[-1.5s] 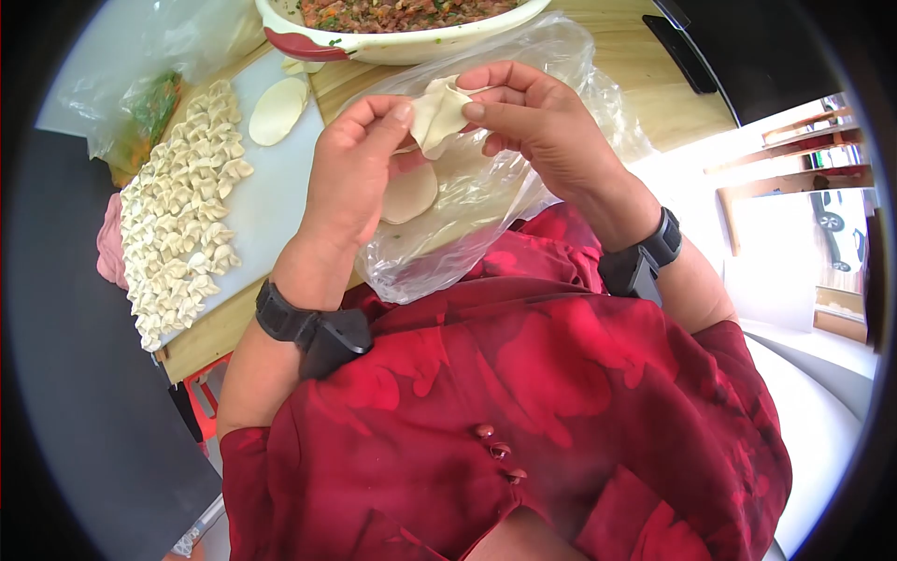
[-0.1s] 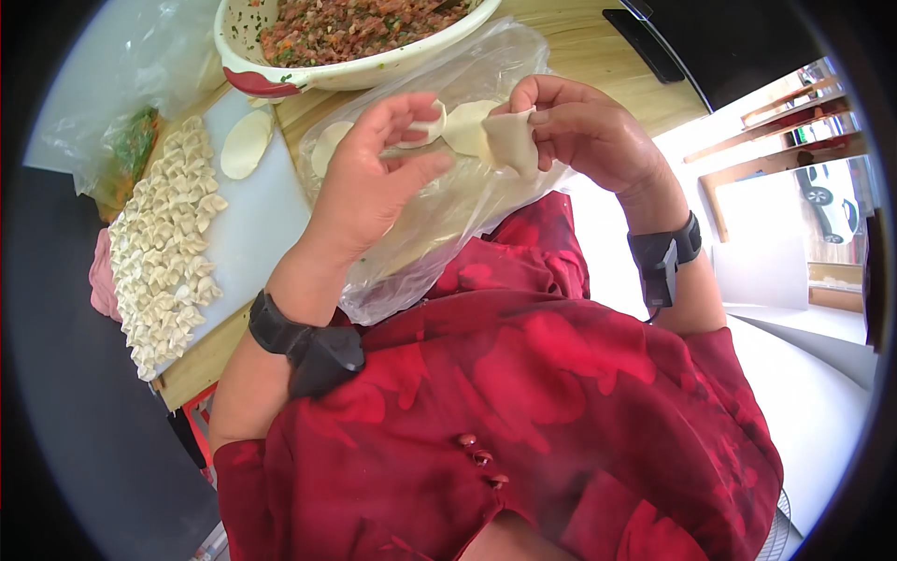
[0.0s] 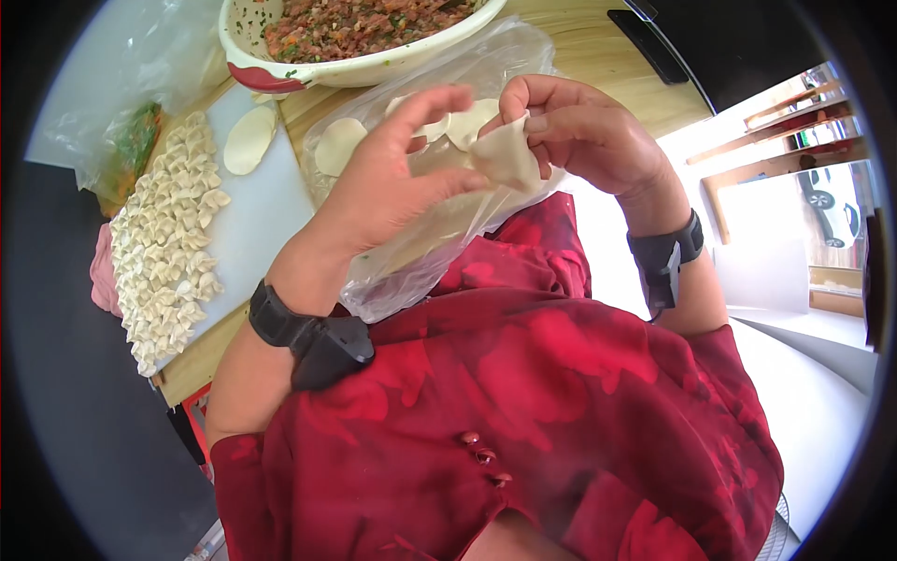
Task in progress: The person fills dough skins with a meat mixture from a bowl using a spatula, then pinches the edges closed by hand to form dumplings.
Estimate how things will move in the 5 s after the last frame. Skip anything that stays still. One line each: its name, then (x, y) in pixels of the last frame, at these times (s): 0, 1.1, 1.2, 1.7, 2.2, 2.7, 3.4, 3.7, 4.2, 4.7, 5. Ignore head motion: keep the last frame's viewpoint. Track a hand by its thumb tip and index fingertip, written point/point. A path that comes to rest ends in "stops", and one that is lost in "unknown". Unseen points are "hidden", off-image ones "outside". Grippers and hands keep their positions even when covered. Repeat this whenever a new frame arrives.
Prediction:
stack of round dough skins: (363, 211) (363, 211) (363, 211) (350, 166) (325, 164) (323, 164) (331, 186) (323, 196) (296, 204) (273, 234) (271, 234)
round dough skin: (507, 154) (443, 206) stops
round dough skin: hidden hidden hidden hidden hidden hidden hidden (345, 182) (341, 190) (357, 189) (348, 220)
left hand: (477, 160)/(456, 103) (349, 244)/(333, 175) (348, 250)/(329, 168) (311, 190)/(312, 182) (342, 185)/(323, 140) (359, 204)/(320, 120) (367, 227)/(319, 135) (359, 233)/(327, 150) (338, 219)/(307, 153) (276, 236)/(274, 180) (233, 223)/(264, 182)
right hand: (528, 114)/(505, 121) (432, 169)/(409, 147) (391, 217)/(359, 198) (358, 163)/(359, 154) (363, 174)/(357, 140) (338, 175)/(335, 114) (342, 174)/(352, 172) (357, 165)/(361, 166) (356, 183)/(363, 177) (372, 160)/(388, 157) (349, 187)/(361, 180)

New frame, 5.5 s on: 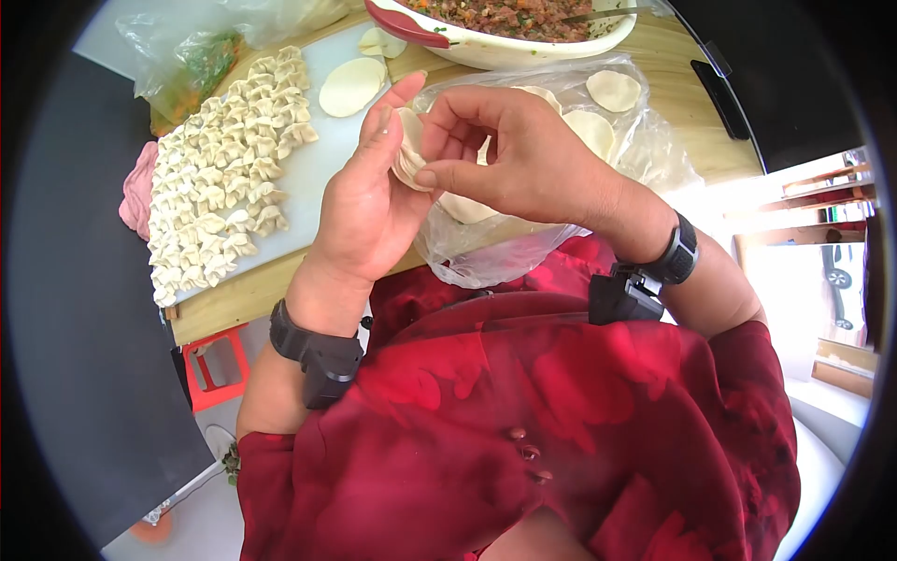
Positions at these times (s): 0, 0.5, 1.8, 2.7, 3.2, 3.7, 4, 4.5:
stack of round dough skins: (411, 150) (420, 155) (423, 152) (434, 170) (458, 202) (476, 186) (493, 172) (491, 157)
round dough skin: hidden hidden hidden (457, 177) (494, 166) (638, 123) (645, 146) (645, 146)
left hand: (388, 108)/(422, 80) (400, 135)/(425, 95) (426, 143)/(428, 91) (435, 170)/(456, 119) (466, 203)/(483, 153) (466, 162)/(495, 141) (473, 135)/(504, 121) (460, 100)/(512, 100)
right hand: (436, 173)/(447, 160) (455, 161)/(460, 154) (460, 161)/(465, 149) (458, 185)/(467, 167) (492, 156)/(489, 140) (642, 93)/(636, 95) (661, 113)/(672, 107) (493, 169)/(504, 162)

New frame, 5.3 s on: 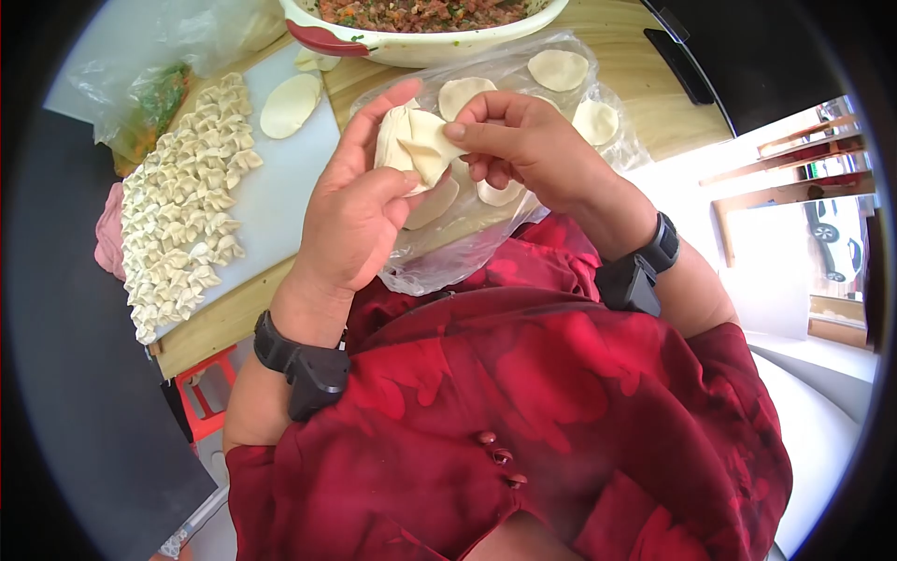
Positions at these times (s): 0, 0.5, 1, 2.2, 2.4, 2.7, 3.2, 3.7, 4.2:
stack of round dough skins: (401, 144) (395, 154) (393, 156) (392, 162) (391, 146) (367, 160) (370, 157) (322, 177) (352, 175)
round dough skin: (432, 142) (442, 154) (446, 170) (502, 69) (511, 75) stops
round dough skin: hidden hidden hidden hidden hidden (404, 154) (415, 152) (472, 141) (428, 151)
left hand: (413, 182)/(412, 93) (412, 185)/(421, 100) (409, 183)/(408, 95) (392, 173)/(396, 112) (416, 170)/(416, 101) (391, 175)/(386, 107) (386, 175)/(398, 104) (314, 190)/(306, 136) (341, 208)/(342, 125)
right hand: (450, 135)/(459, 141) (439, 146)/(455, 144) (443, 162)/(450, 160) (497, 89)/(506, 83) (407, 159)/(433, 151) (421, 147)/(450, 152) (413, 158)/(429, 149) (470, 110)/(474, 108) (392, 183)/(386, 162)

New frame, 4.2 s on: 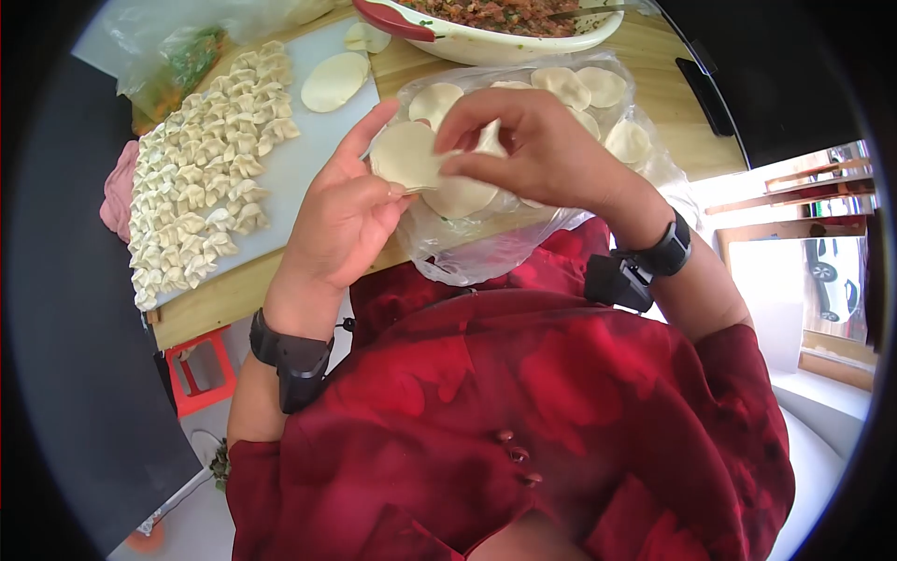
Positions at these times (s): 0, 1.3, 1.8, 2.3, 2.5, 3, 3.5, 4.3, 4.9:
stack of round dough skins: (406, 156) (421, 145) (425, 140) (434, 154) (433, 150) (408, 144) (396, 153) (384, 139) (319, 192)
round dough skin: hidden hidden hidden (451, 153) (450, 150) (444, 127) (423, 144) (419, 154) (403, 137)
left hand: (395, 185)/(399, 105) (429, 178)/(416, 89) (433, 172)/(425, 91) (439, 178)/(441, 102) (448, 173)/(444, 101) (387, 112)/(420, 93) (399, 122)/(416, 90) (387, 121)/(411, 91) (302, 196)/(297, 150)
right hand: (451, 168)/(447, 147) (447, 161)/(453, 159) (444, 165)/(452, 162) (452, 145)/(477, 151) (444, 151)/(470, 150) (468, 125)/(480, 130) (420, 158)/(446, 122) (407, 146)/(430, 153) (390, 119)/(405, 131)

